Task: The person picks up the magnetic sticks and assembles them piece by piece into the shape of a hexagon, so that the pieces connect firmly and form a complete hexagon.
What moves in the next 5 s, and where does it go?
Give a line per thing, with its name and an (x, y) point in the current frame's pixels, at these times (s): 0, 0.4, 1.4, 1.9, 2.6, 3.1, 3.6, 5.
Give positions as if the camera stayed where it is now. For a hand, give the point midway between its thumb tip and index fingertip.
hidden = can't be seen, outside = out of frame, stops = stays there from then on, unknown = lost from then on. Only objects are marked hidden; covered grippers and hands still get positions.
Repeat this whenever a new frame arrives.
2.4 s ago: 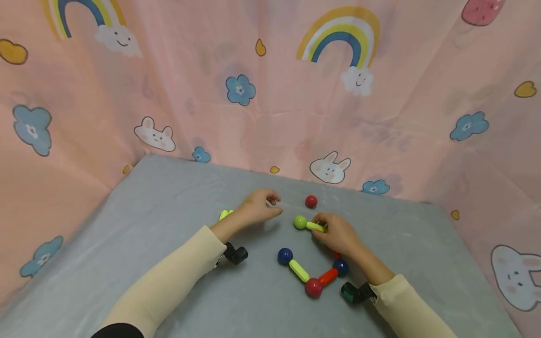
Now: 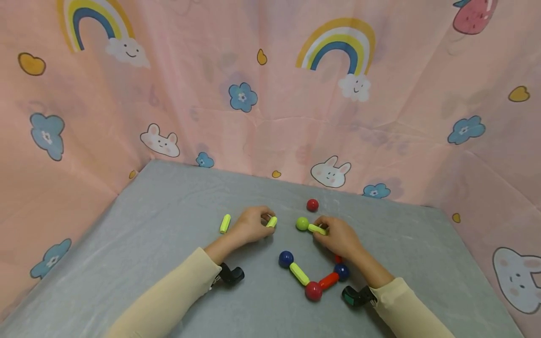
lime green magnetic stick: (271, 223) (288, 229) (297, 228) (300, 227) stops
red magnetic ball: (313, 205) (313, 205) (313, 205) (313, 205) (313, 205) (312, 204) (312, 205) (289, 228)
left hand: (282, 224) (297, 230) (306, 229) (307, 225) (307, 210) (316, 201) (320, 203) (296, 226)
right hand: (322, 230) (320, 229) (318, 225) (318, 221) (324, 221) (327, 223) (324, 223) (321, 219)

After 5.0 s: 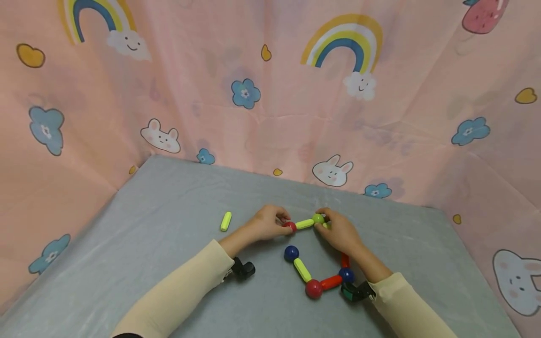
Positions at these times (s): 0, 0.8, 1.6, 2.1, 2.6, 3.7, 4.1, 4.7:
lime green magnetic stick: (304, 223) (304, 223) (302, 226) (301, 222) (302, 222) (311, 223) (299, 219) (283, 207)
lime green magnetic stick: (226, 221) (227, 221) (254, 230) (283, 236) (286, 234) (293, 235) (280, 231) (261, 216)
red magnetic ball: (290, 227) (289, 229) (289, 230) (289, 222) (289, 222) (295, 222) (283, 218) (268, 205)
chain of magnetic sticks and balls: (325, 263) (324, 263) (323, 263) (323, 263) (322, 263) (324, 262) (308, 255) (287, 238)
left hand: (298, 225) (234, 214) (264, 229) (292, 236) (295, 234) (303, 250) (289, 241) (267, 223)
right hand: (323, 218) (322, 218) (304, 226) (304, 221) (304, 221) (344, 235) (332, 233) (318, 223)

